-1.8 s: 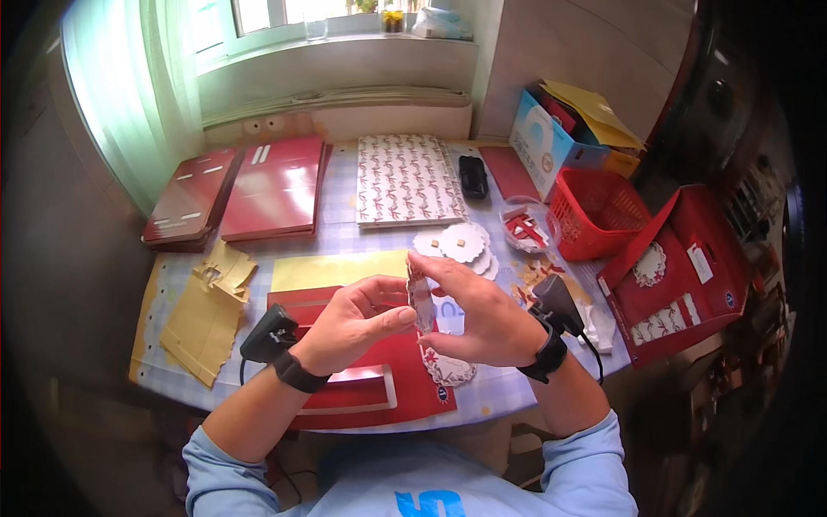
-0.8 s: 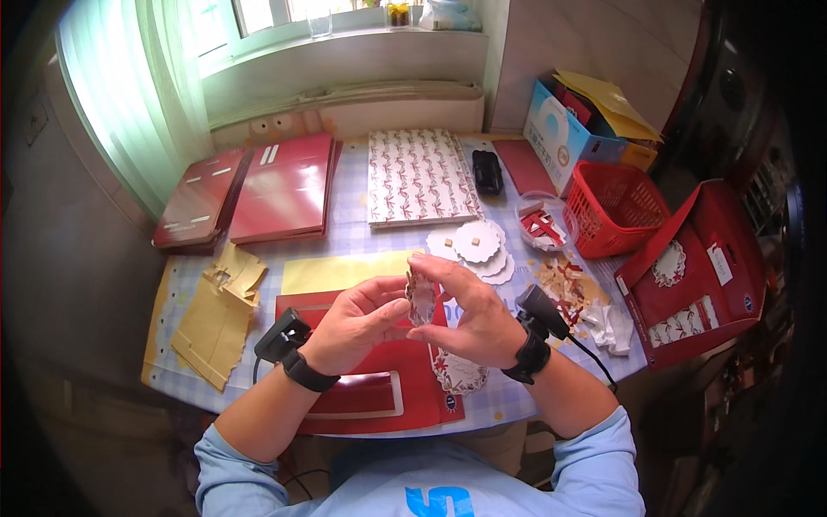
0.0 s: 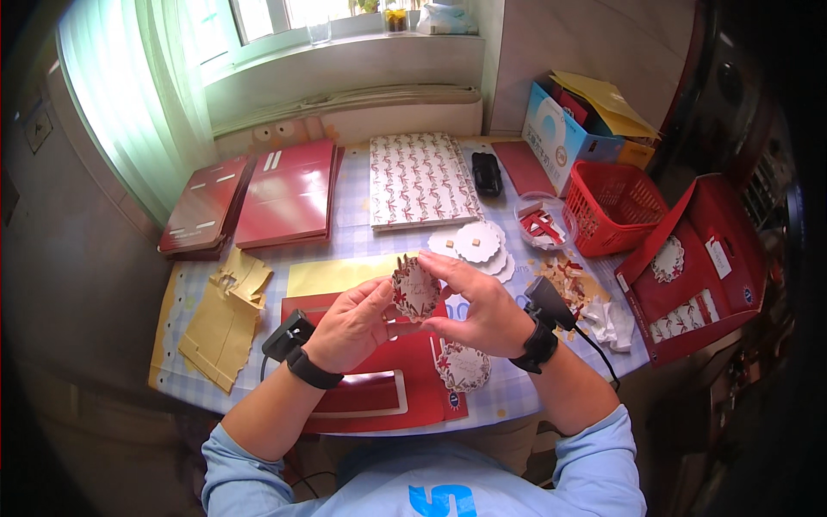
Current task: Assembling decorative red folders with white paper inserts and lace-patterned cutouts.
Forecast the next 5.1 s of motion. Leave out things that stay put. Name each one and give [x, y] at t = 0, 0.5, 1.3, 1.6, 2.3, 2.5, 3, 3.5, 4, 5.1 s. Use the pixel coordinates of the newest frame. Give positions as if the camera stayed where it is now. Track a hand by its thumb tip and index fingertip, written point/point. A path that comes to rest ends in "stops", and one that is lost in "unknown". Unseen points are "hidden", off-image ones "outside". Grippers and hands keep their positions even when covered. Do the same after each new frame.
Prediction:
left hand: [383, 282]/[417, 279] [382, 284]/[403, 275] [401, 301]/[410, 287] [396, 296]/[412, 285] [408, 305]/[418, 288] [408, 305]/[416, 285] [399, 313]/[406, 296] [418, 317]/[411, 287] [416, 315]/[413, 285] [412, 312]/[410, 278]

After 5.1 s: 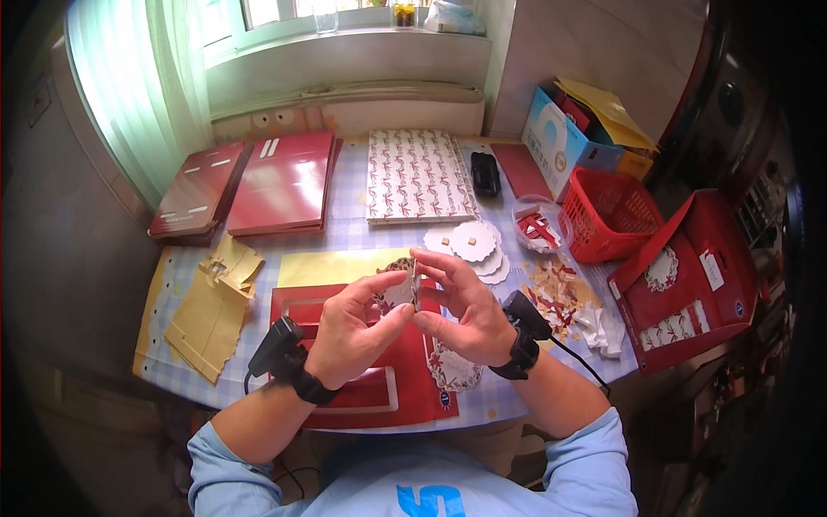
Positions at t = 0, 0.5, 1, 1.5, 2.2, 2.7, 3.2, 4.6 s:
scalloped floral paper cutout: [395, 284] [400, 290] [418, 271] [467, 309] [447, 288] [439, 288] stops
scalloped floral paper cutout: hidden [400, 290] [424, 275] [474, 318] stops
scalloped floral paper cutout: [416, 283] [438, 282] [510, 295] [514, 314] [507, 328] stops
torn tan adhesive sheet: [212, 313] [212, 313] [212, 313] [212, 313] [212, 313] [212, 313] [212, 313] [188, 385]
left hand: [408, 309]/[406, 275] [380, 294]/[389, 286] [403, 295]/[414, 281] [438, 331]/[460, 312] [426, 316]/[452, 306] [423, 348]/[445, 337] [358, 368]/[364, 344] [179, 406]/[171, 386]
right hand: [416, 320]/[418, 256] [456, 278]/[432, 259] [512, 269]/[509, 268] [505, 293]/[509, 284] [502, 303]/[511, 287] [493, 320]/[497, 299] [488, 384]/[479, 354] [391, 387]/[387, 370]

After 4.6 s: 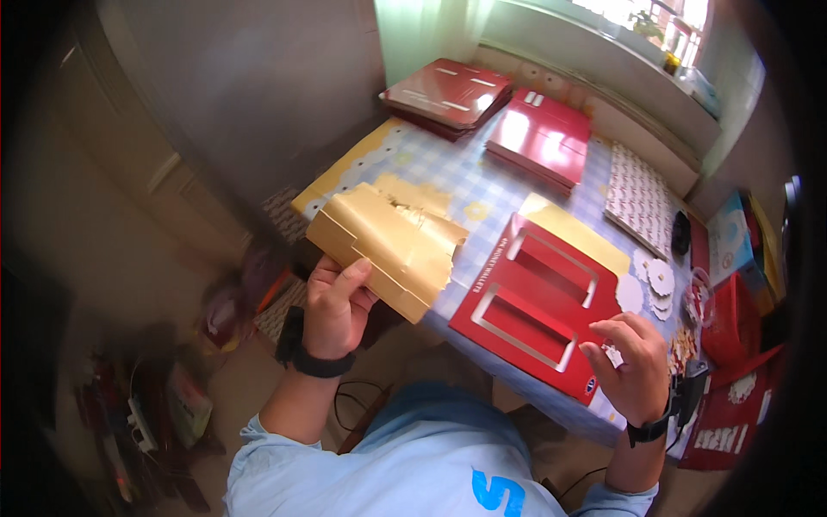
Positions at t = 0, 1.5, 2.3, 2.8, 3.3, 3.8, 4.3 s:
torn tan adhesive sheet: [385, 246] [596, 318] [596, 324] [596, 318] [561, 251] [553, 256] [556, 259]
left hand: [361, 260]/[362, 236] [602, 297]/[607, 303] [605, 306]/[609, 309] [598, 285]/[606, 288] [528, 203]/[542, 199] [516, 212]/[532, 206] [521, 214]/[537, 210]
right hand: [589, 347]/[599, 331] [606, 332]/[618, 310] [612, 324]/[623, 318] [661, 331]/[662, 323] [639, 307]/[641, 306] [630, 308]/[633, 312] [631, 311]/[633, 300]

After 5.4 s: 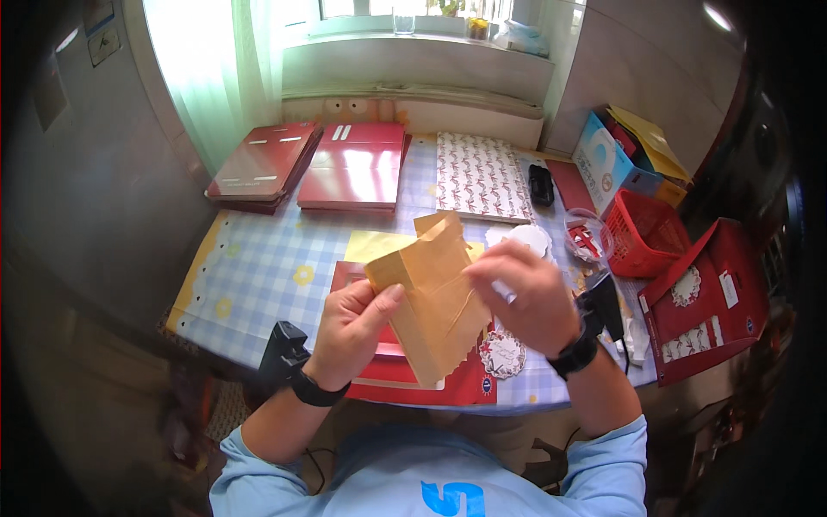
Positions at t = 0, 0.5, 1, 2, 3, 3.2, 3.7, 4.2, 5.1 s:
scalloped floral paper cutout: [531, 310] [531, 310] [531, 310] [531, 310] [525, 305] [528, 276] [530, 244] stops
torn tan adhesive sheet: [430, 297] [439, 296] [446, 313] [405, 297] [405, 299] [408, 298] [444, 298] [446, 291] [446, 306]
left hand: [397, 290]/[412, 284] [412, 299]/[427, 292] [426, 302]/[440, 296] [322, 268]/[343, 250] [324, 277]/[341, 255] [329, 279]/[345, 258] [391, 293]/[406, 279] [419, 302]/[437, 295] [426, 303]/[444, 301]
right hand: [481, 283]/[480, 273] [453, 334]/[441, 306] [454, 324]/[449, 307] [541, 321]/[543, 320] [526, 313]/[537, 276] [527, 281]/[533, 253] [523, 266]/[525, 254] [456, 327]/[443, 302] [461, 328]/[450, 302]

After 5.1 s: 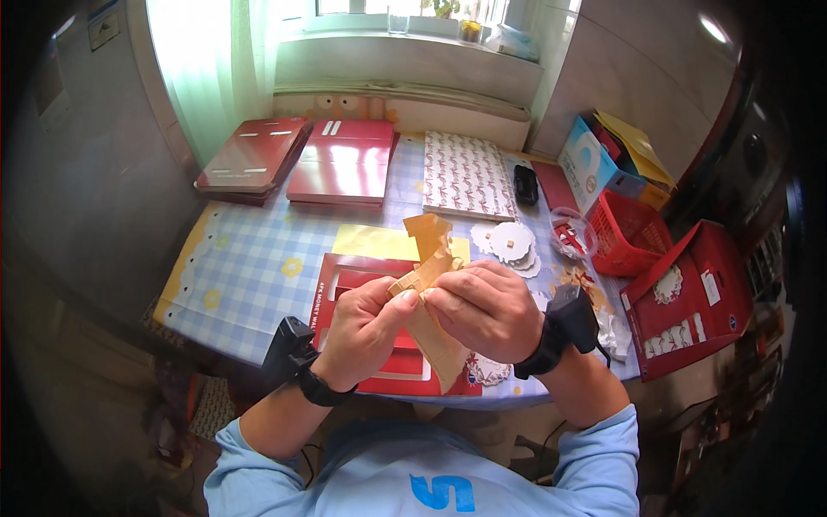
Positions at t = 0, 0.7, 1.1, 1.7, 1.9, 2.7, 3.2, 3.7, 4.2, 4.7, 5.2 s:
scalloped floral paper cutout: [539, 302] [539, 302] [539, 302] [539, 302] [539, 302] [539, 302] [538, 309] [521, 243] stops
torn tan adhesive sheet: [430, 297] [432, 300] [434, 301] [389, 296] [391, 298] [388, 304] [389, 305] [394, 304] [390, 294] [345, 295] [360, 278]
stack of floral wreath cutouts: [488, 368] [488, 368] [488, 368] [488, 368] [488, 368] [488, 368] [488, 368] [488, 368] [488, 368] [497, 340] [507, 248]
left hand: [411, 294]/[428, 292] [410, 295]/[425, 300] [412, 300]/[424, 305] [305, 261]/[327, 256] [303, 266]/[324, 260] [301, 272]/[325, 263] [304, 273]/[322, 271] [310, 277]/[328, 276] [299, 262]/[317, 265] [286, 260]/[270, 232] [458, 308]/[469, 289]
right hand: [444, 318]/[434, 293] [440, 322]/[429, 298] [436, 317]/[432, 301] [550, 316]/[553, 312] [546, 319]/[550, 318] [543, 322]/[545, 297] [535, 325]/[529, 290] [518, 234]/[524, 228] [491, 390]/[489, 340] [512, 351]/[515, 341] [531, 260]/[525, 257]

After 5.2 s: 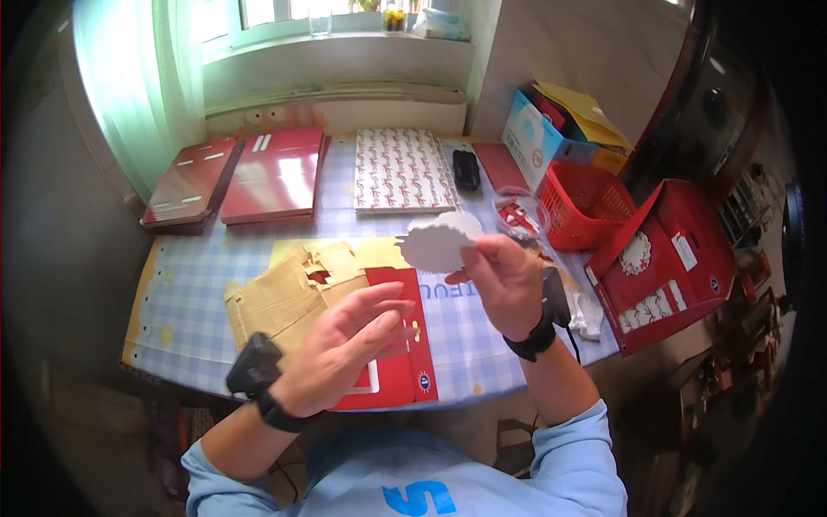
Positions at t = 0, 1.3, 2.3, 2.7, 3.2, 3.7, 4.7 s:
stack of floral wreath cutouts: [439, 244] [413, 280] [412, 282] [405, 282] [417, 285] [418, 285] [405, 287]
scalloped floral paper cutout: hidden hidden [421, 274] [461, 258] hidden hidden [469, 309]
scalloped floral paper cutout: hidden hidden hidden hidden hidden [420, 283] [444, 263]
left hand: [387, 319]/[402, 294] [406, 300]/[409, 269] [401, 295]/[405, 269] [381, 282]/[382, 266] [395, 287]/[397, 264] [413, 297]/[413, 267] [383, 288]/[383, 260]
right hand: [467, 254]/[461, 251] [419, 312]/[414, 254] [429, 298]/[415, 249] [477, 256]/[470, 252] [420, 315]/[431, 258] [420, 320]/[414, 252] [456, 263]/[445, 253]

